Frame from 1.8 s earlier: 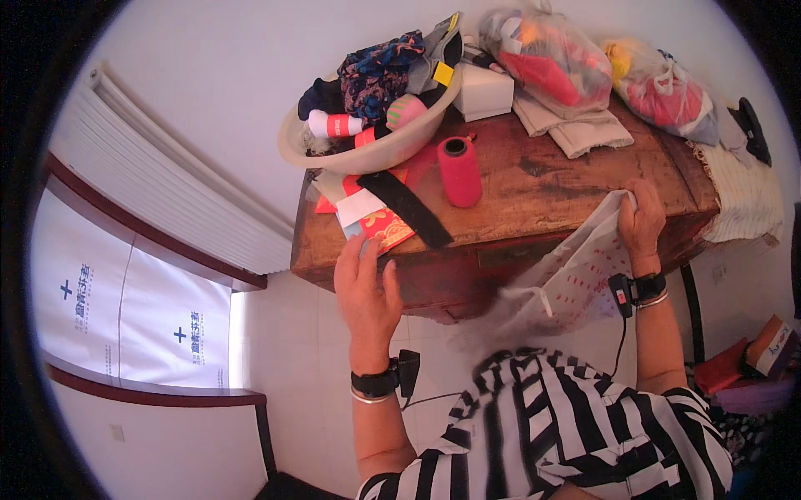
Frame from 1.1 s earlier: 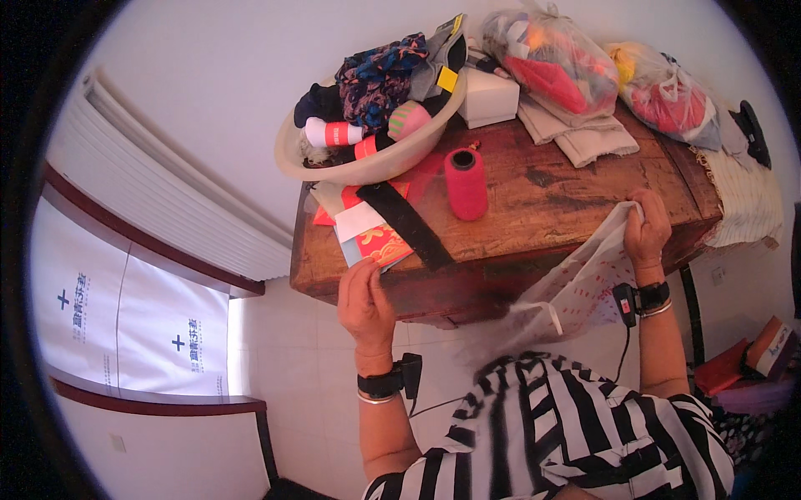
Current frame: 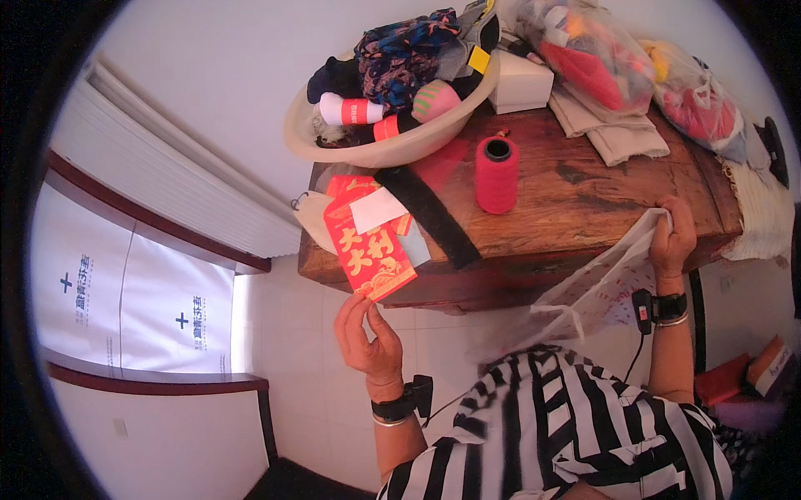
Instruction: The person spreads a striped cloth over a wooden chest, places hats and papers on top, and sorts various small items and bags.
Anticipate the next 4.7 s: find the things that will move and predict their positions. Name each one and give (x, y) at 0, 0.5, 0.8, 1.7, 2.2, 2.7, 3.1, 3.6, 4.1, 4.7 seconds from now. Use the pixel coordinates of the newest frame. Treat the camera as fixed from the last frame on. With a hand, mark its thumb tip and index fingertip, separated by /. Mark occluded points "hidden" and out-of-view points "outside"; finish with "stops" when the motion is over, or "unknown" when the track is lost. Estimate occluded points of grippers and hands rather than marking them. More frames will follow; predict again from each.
red envelope with gold characters: (369, 246) (382, 252) (385, 276) (348, 352) (390, 396) (470, 320) (520, 327) hidden hidden hidden
white paper receipt: (377, 210) (377, 210) (377, 210) (377, 210) (377, 210) (377, 210) (377, 210) (377, 210) (428, 270) (504, 323)
left hand: (370, 304)/(365, 300) (375, 312)/(362, 308) (371, 332)/(354, 314) (376, 345)/(401, 360) (393, 375)/(413, 391) (440, 348)/(439, 338) (485, 347)/(489, 338) (460, 338)/(459, 321) (404, 294)/(404, 281) (472, 325)/(473, 320)

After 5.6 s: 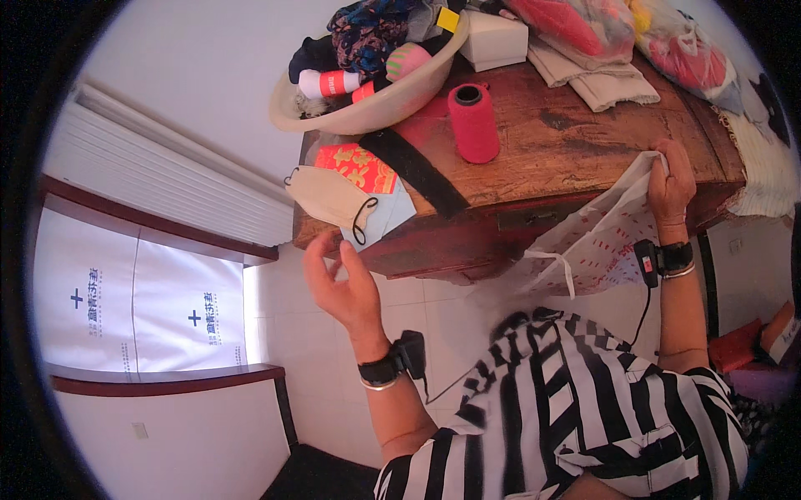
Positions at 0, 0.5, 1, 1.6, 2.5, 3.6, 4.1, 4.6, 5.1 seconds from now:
beige face mask: (328, 196) (324, 188) (278, 205) (281, 206) (334, 170) (332, 200) (294, 174) (355, 70) (350, 90)
left hand: (350, 243)/(330, 230) (356, 218)/(332, 203) (274, 232)/(268, 223) (267, 240)/(260, 230) (330, 199)/(328, 178) (333, 216)/(324, 196) (288, 203)/(280, 191) (313, 104)/(318, 80) (332, 186)/(306, 166)

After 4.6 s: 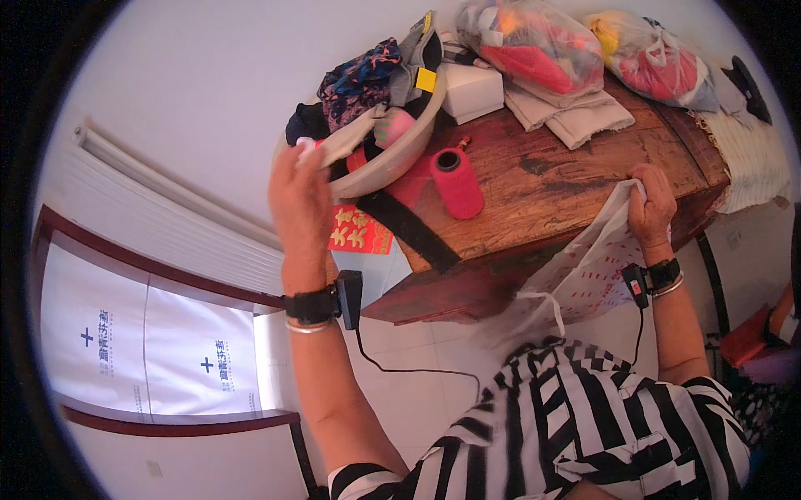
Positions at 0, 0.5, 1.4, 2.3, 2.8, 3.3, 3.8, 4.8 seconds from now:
white plastic bag with red print: (578, 272) (582, 275) (582, 274) (589, 274) (590, 274) (593, 273) (612, 310) (546, 366)
red envelope with gold characters: (357, 231) (353, 229) (317, 243) (376, 294) (399, 307) (474, 322) (564, 323) (550, 336)
beige face mask: (347, 137) (345, 156) stops
left hand: (312, 172)/(315, 150) (336, 243)/(310, 225) (293, 258)/(293, 253) (370, 324)/(348, 351) (374, 342)/(361, 362) (436, 351)/(423, 364) (528, 361)/(530, 370) (511, 383)/(507, 390)
right hand: (640, 185)/(637, 173) (643, 186)/(638, 171) (643, 183)/(639, 171) (648, 180)/(643, 167) (647, 177)/(644, 164) (648, 192)/(630, 175) (601, 284)/(578, 275) (564, 329)/(540, 315)

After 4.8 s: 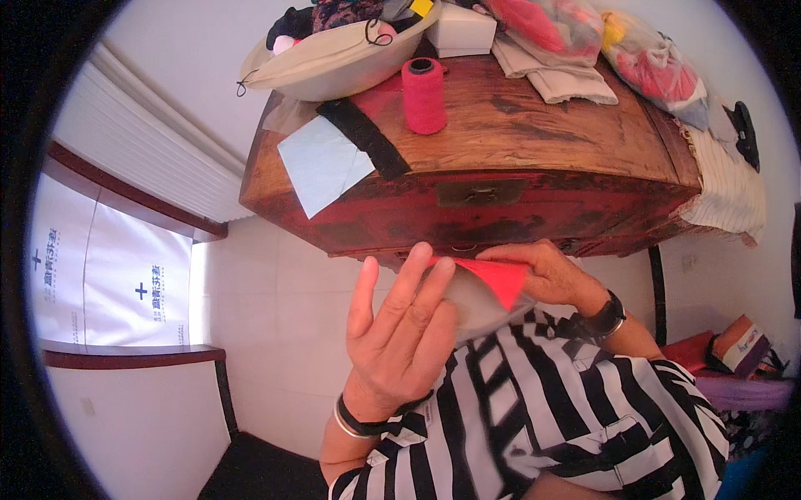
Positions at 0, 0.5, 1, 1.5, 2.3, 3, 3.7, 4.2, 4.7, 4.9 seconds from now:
white plastic bag with red print: (482, 312) (452, 302) (461, 294) (460, 284) (453, 295) (439, 293) (444, 290) (453, 293) (454, 301) (456, 302)
red envelope with gold characters: (491, 278) (389, 276) (427, 301) (436, 296) hidden hidden hidden hidden hidden hidden
light blue cloth: (323, 164) (323, 164) (323, 164) (323, 164) (319, 158) (304, 123) stops
left hand: (442, 306)/(437, 315) (327, 322)/(322, 322) (386, 328)/(381, 323) (411, 319)/(416, 309) (305, 199)/(315, 212) (360, 182)/(350, 210) (338, 164)/(322, 142) (407, 188)/(405, 168) (392, 184)/(398, 171) (391, 182)/(396, 175)
right hand: (507, 274)/(482, 255) (522, 216)/(505, 214) (518, 203)/(498, 220) (520, 200)/(502, 217) (535, 205)/(516, 225) (496, 206)/(487, 225) (514, 208)/(504, 229) (519, 212)/(508, 232) (518, 217)/(507, 239) (520, 219)/(508, 241)

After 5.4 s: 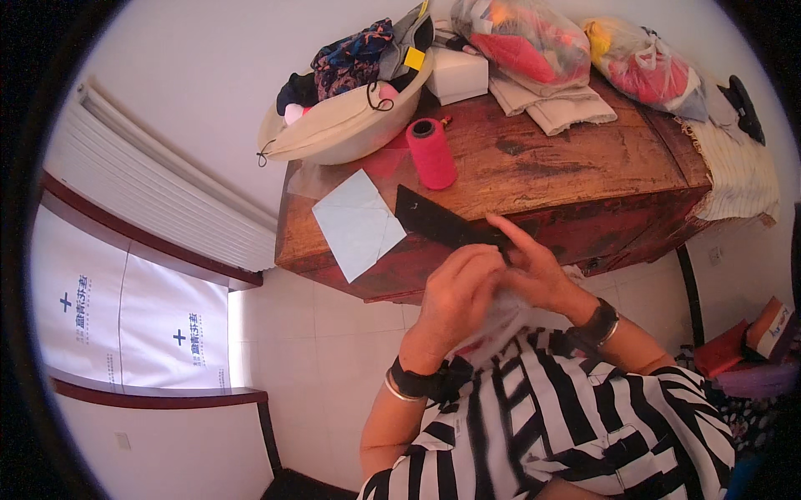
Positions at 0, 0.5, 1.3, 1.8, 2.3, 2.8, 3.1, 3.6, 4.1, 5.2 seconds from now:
white plastic bag with red print: (498, 322) (469, 317) (477, 333) (504, 321) (506, 304) (498, 304) (478, 315) (471, 337) (472, 329) (389, 331)
light blue cloth: (357, 224) (358, 219) (354, 197) (354, 199) (354, 199) (354, 199) (354, 199) (354, 199) (354, 199) (322, 215)
black fabric strip: (448, 225) (470, 216) (490, 227) (493, 258) (428, 289) (465, 297) (476, 327) hidden hidden hidden
clear plastic sleeve with sticker: (313, 182) (313, 182) (313, 182) (313, 182) (313, 182) (313, 182) (313, 182) (313, 182) (312, 174) (283, 223)
left hand: (495, 274)/(496, 262) (354, 268)/(350, 242) (356, 241)/(344, 198) (479, 272)/(476, 247) (435, 296)/(448, 291) (467, 329)/(469, 322) (454, 343)/(460, 330) (295, 213)/(290, 210) (309, 181)/(303, 190) (264, 236)/(268, 237)
right hand: (496, 261)/(485, 249) (509, 230)/(500, 231) (531, 247)/(525, 248) (528, 254)/(516, 246) (521, 246)/(515, 235) (508, 261)/(501, 251) (505, 263)/(500, 254) (521, 266)/(515, 263) (529, 266)/(523, 264) (360, 253)/(358, 222)

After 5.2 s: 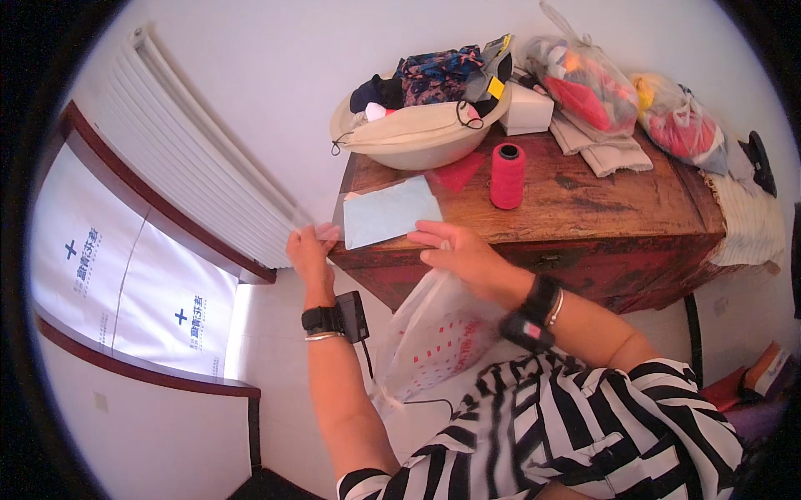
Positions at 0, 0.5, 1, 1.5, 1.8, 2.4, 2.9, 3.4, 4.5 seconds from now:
white plastic bag with red print: (438, 335) (428, 328) (422, 331) (446, 374) (475, 378) (506, 348) (502, 375) (485, 394) (471, 388)
light blue cloth: (392, 212) (437, 194) stops
clear plastic sleeve with sticker: (340, 215) (365, 211) (322, 256) (362, 266) (382, 278) (384, 309) (421, 307) (412, 313) (345, 402)
left hand: (318, 223)/(321, 225) (336, 222)/(339, 225) (253, 283)/(259, 272) (275, 292)/(291, 277) (361, 308)/(370, 288) (393, 341)/(393, 343) (430, 361)/(438, 361) (433, 374)/(438, 374) (366, 426)/(364, 420)
right hand: (426, 255)/(422, 226) (413, 245)/(411, 217) (418, 247)/(407, 227) (451, 289)/(440, 288) (480, 294)/(475, 297) (513, 286)/(502, 278) (531, 286)/(503, 309) (489, 335)/(486, 338) (470, 302)/(470, 317)

